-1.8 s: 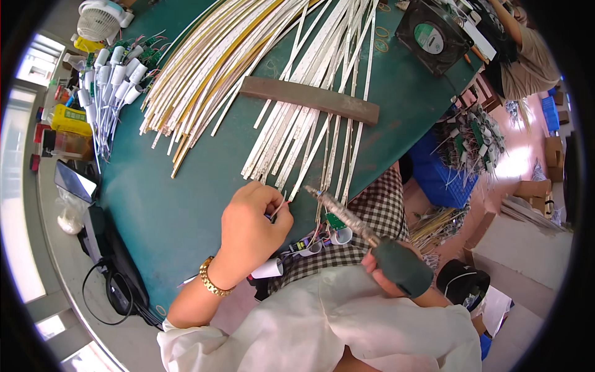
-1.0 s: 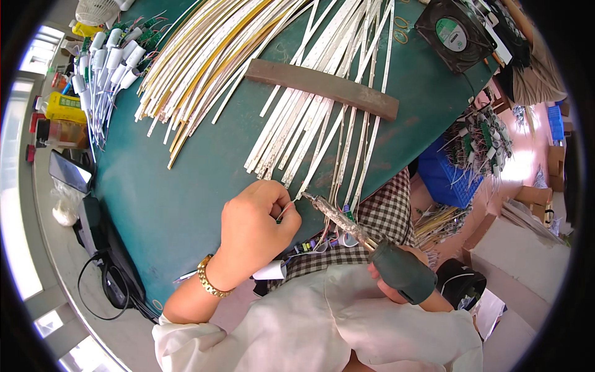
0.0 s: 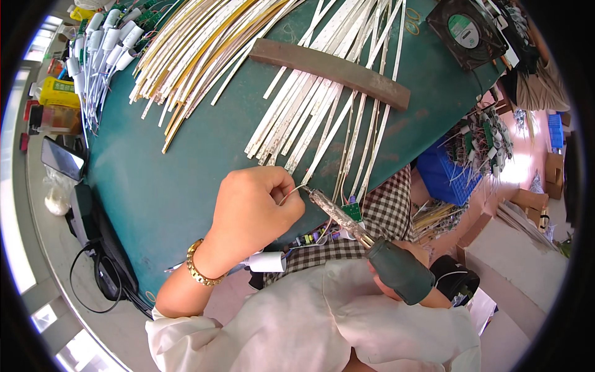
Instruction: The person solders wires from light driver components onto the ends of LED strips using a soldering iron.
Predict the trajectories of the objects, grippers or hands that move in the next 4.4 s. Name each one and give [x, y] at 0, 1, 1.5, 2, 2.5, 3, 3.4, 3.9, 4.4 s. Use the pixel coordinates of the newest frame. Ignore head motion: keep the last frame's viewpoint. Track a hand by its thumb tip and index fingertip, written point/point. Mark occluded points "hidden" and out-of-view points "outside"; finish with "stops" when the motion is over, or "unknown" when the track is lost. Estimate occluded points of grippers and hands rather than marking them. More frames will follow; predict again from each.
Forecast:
dark green soldering gun: [381, 252] [401, 254] [405, 246] [407, 242] [397, 240] [388, 239] [387, 238] [382, 238] [381, 238]
left hand: [288, 196]/[283, 197] [289, 196]/[285, 197] [289, 195]/[285, 195] [291, 197]/[285, 200] [293, 198]/[283, 198] [278, 202]/[270, 196] [272, 190]/[274, 178] [284, 197]/[283, 191] [277, 205]/[278, 195]
right hand: [369, 278]/[372, 269] [373, 279]/[377, 262] [382, 269]/[380, 253] [388, 271]/[382, 249] [384, 257]/[376, 245] [379, 247]/[376, 248] [376, 259]/[376, 246] [368, 258]/[369, 240] [376, 250]/[371, 238]

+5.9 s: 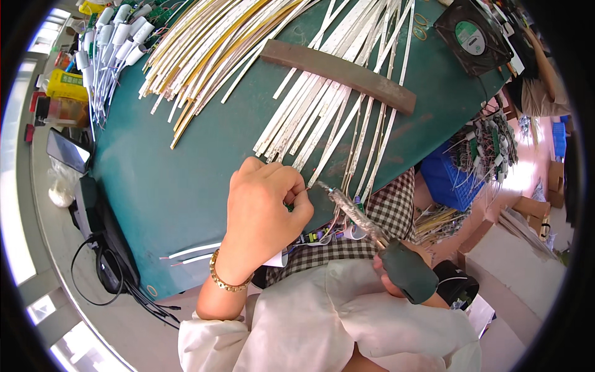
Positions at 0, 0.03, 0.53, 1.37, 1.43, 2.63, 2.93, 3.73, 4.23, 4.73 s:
dark green soldering gun: [390, 252] [393, 252] [390, 251] [398, 250] [397, 249] [399, 243] [397, 240] [396, 243] [385, 251] [378, 250]
light driver with white cap and cable: hidden hidden hidden hidden hidden [277, 217] [275, 210] [236, 230] stops
left hand: [293, 194]/[295, 193] [293, 194]/[295, 194] [295, 193]/[296, 195] [297, 193]/[298, 195] [298, 193]/[299, 195] [285, 200]/[284, 186] [280, 200]/[276, 196] [300, 191]/[300, 192] [295, 192]/[293, 194] [295, 194]/[293, 196]
right hand: [370, 282]/[376, 258] [371, 282]/[377, 259] [380, 271]/[379, 258] [377, 279]/[380, 254] [378, 274]/[382, 251] [378, 265]/[379, 244] [374, 266]/[379, 246] [382, 264]/[383, 245] [381, 269]/[380, 256] [374, 275]/[384, 249]

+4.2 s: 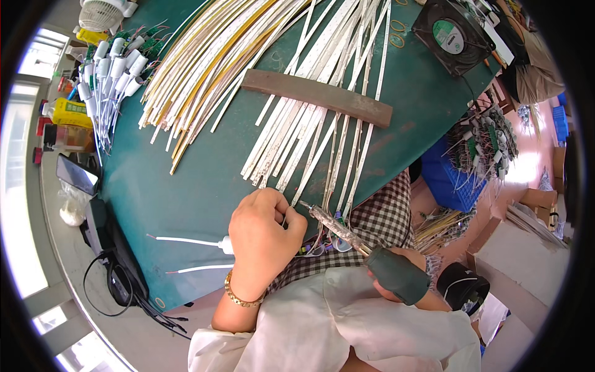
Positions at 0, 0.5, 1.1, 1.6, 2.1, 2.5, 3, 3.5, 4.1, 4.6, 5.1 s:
dark green soldering gun: [377, 259] [370, 259] [376, 264] [374, 259] [390, 245] [428, 230] [416, 241] [403, 238] [398, 238] [389, 245] [394, 239]
light driver with white cap and cable: [228, 245] [227, 245] [227, 245] [228, 244] [229, 243] [230, 243] [231, 241] [231, 241] [232, 241] [231, 242] [246, 238]
left hand: [283, 210]/[280, 212] [283, 211]/[280, 213] [283, 210]/[280, 212] [284, 211]/[281, 214] [284, 209]/[280, 213] [285, 210]/[281, 213] [286, 208]/[283, 210] [286, 209]/[282, 210] [285, 207]/[281, 210] [286, 208]/[282, 209] [315, 211]/[313, 209]
right hand: [373, 277]/[372, 265] [368, 283]/[375, 258] [372, 283]/[376, 258] [369, 281]/[370, 266] [375, 279]/[372, 260] [391, 290]/[395, 247] [381, 280]/[391, 249] [374, 281]/[380, 252] [370, 279]/[372, 255] [367, 279]/[367, 270] [369, 271]/[370, 264]

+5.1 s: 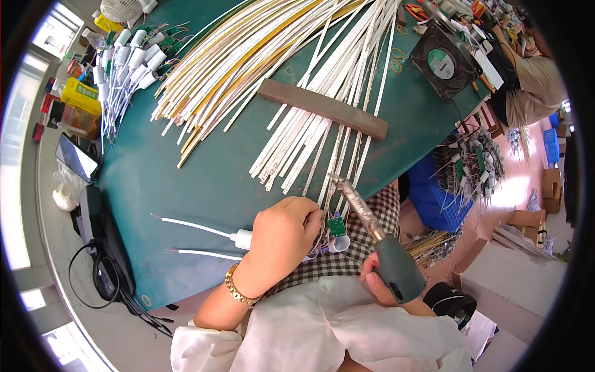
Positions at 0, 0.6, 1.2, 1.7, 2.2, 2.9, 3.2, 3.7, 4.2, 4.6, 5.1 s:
dark green soldering gun: [385, 246] [399, 235] [395, 238] [397, 237] [404, 231] [395, 222] [387, 221] [387, 227] [386, 235] stops
light driver with white cap and cable: [244, 239] [240, 248] [233, 248] [271, 254] [287, 252] [306, 250] stops
light driver with white cap and cable: hidden hidden hidden hidden hidden hidden [154, 150] [155, 151] [197, 201] [181, 232] [218, 245]
light driver with white cap and cable: hidden hidden hidden hidden hidden [130, 126] [130, 126] [130, 126] [143, 168] stops
left hand: [314, 213]/[314, 211] [300, 224]/[298, 221] [293, 228]/[292, 226] [282, 268]/[264, 242] [330, 281]/[318, 261] [123, 108]/[120, 106] [139, 208]/[129, 203] [164, 148]/[150, 142] [197, 186]/[188, 167] [234, 207]/[224, 180] [235, 256]/[240, 237]
right hand: [361, 276]/[362, 270] [371, 270]/[375, 249] [368, 274]/[371, 246] [369, 275]/[372, 254] [382, 270]/[383, 247] [377, 255]/[382, 236] [372, 257]/[376, 233] [369, 266]/[373, 241] [362, 272]/[366, 252] stops

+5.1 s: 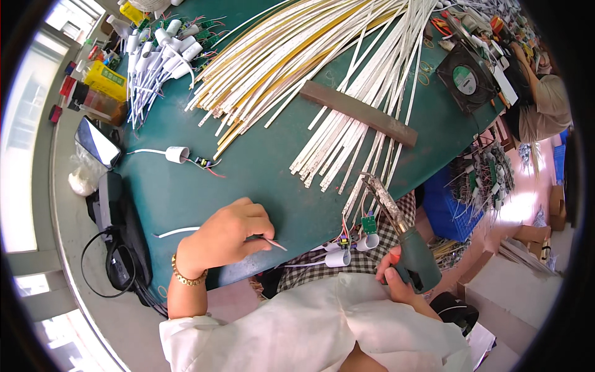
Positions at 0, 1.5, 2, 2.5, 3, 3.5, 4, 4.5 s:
dark green soldering gun: [408, 238] [411, 235] [403, 239] [402, 243] [407, 244] [414, 256] [398, 263] [391, 263]
light driver with white cap and cable: [249, 238] [279, 217] [303, 224] [331, 213] stops
left hand: [266, 250]/[273, 231] [288, 206]/[288, 199] [300, 220]/[301, 219] [331, 215]/[331, 213] [329, 208]/[329, 206] stops
right hand: [384, 272]/[387, 253] [386, 268]/[392, 245] [379, 272]/[384, 250] [377, 271]/[380, 250] [385, 276]/[388, 268] [388, 284]/[390, 275] [384, 289]/[387, 275] [386, 284]/[386, 273]

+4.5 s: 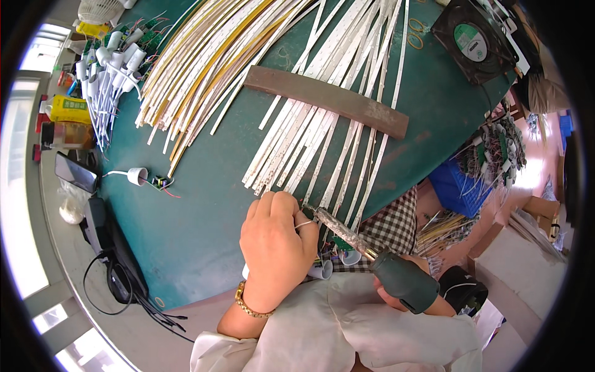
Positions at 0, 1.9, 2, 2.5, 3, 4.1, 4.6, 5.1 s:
dark green soldering gun: [384, 264] [398, 263] [396, 265] [386, 265] [386, 266] [394, 266] [395, 259] [393, 258]

